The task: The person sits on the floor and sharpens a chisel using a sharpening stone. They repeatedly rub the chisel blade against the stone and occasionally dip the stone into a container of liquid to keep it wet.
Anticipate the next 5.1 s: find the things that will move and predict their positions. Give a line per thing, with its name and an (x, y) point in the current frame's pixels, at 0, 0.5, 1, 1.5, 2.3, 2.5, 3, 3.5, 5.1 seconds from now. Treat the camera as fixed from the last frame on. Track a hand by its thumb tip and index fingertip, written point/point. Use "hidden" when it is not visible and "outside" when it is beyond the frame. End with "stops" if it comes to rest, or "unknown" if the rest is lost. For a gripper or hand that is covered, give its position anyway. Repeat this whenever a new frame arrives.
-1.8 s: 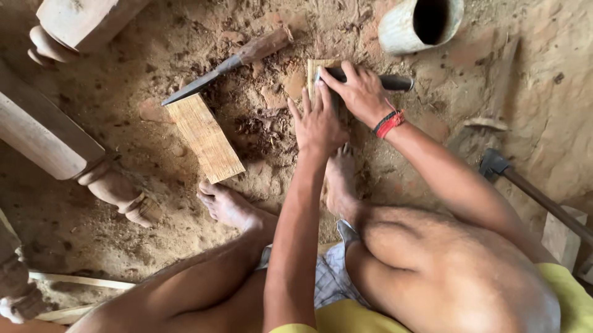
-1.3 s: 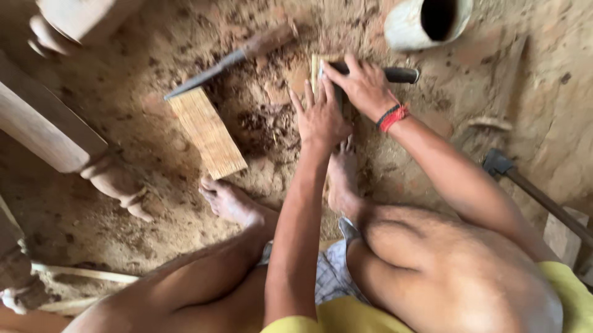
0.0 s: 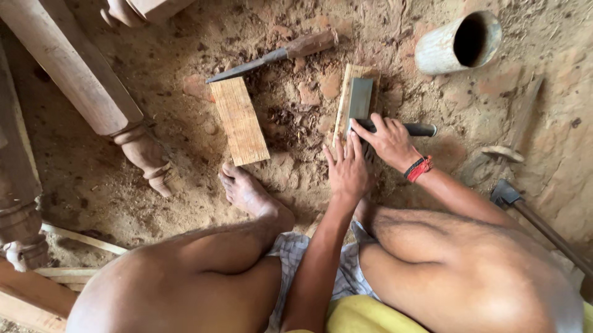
wide chisel with dark handle: (393, 128) (395, 131) (393, 133) (397, 83) (376, 140) (378, 142) (379, 147) (380, 150) hidden
left hand: (366, 166)/(351, 131) (363, 165)/(353, 131) (368, 171)/(350, 139) (358, 114)/(340, 72) (340, 110)/(337, 105) (337, 114)/(332, 104) (345, 114)/(333, 105) (347, 115)/(336, 106) (354, 112)/(343, 100)
right hand: (375, 128)/(352, 120) (373, 123)/(348, 116) (367, 132)/(345, 125) (373, 83)/(354, 66) (361, 137)/(351, 113) (364, 136)/(354, 114) (366, 140)/(355, 118) (366, 142)/(356, 121) unknown

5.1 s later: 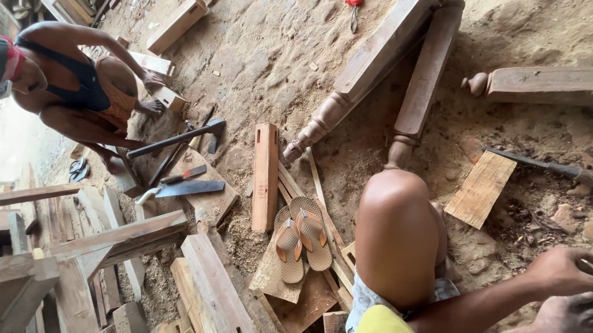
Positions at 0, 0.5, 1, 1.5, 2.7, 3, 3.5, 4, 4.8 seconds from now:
wide chisel with dark handle: hidden (592, 235) outside outside outside outside outside outside outside
flat light wooden block: (481, 190) (481, 190) (481, 190) (481, 190) (484, 193) (485, 192) (486, 194) (490, 196) (495, 198)
left hand: outside outside/(592, 249) outside/(570, 232) (591, 221)/(556, 205) (496, 223)/(457, 200) (491, 221)/(460, 198) (498, 228)/(462, 203) (486, 215)/(469, 201) (574, 233)/(571, 224)

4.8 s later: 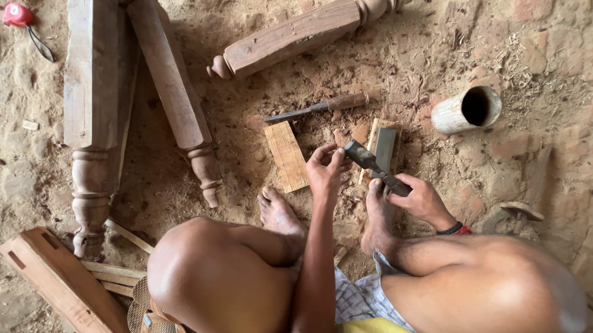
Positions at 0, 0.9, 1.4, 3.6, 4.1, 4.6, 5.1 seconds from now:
wide chisel with dark handle: (380, 172) (388, 170) (393, 175) hidden hidden hidden (396, 160)
left hand: (340, 150)/(336, 143) (335, 155)/(336, 149) (354, 155)/(362, 160) (309, 158)/(274, 145) (304, 164)/(283, 147) (338, 132)/(345, 136) (375, 158)/(377, 153)
right hand: (390, 198)/(391, 186) (395, 194)/(397, 183) (409, 185)/(423, 175) unknown

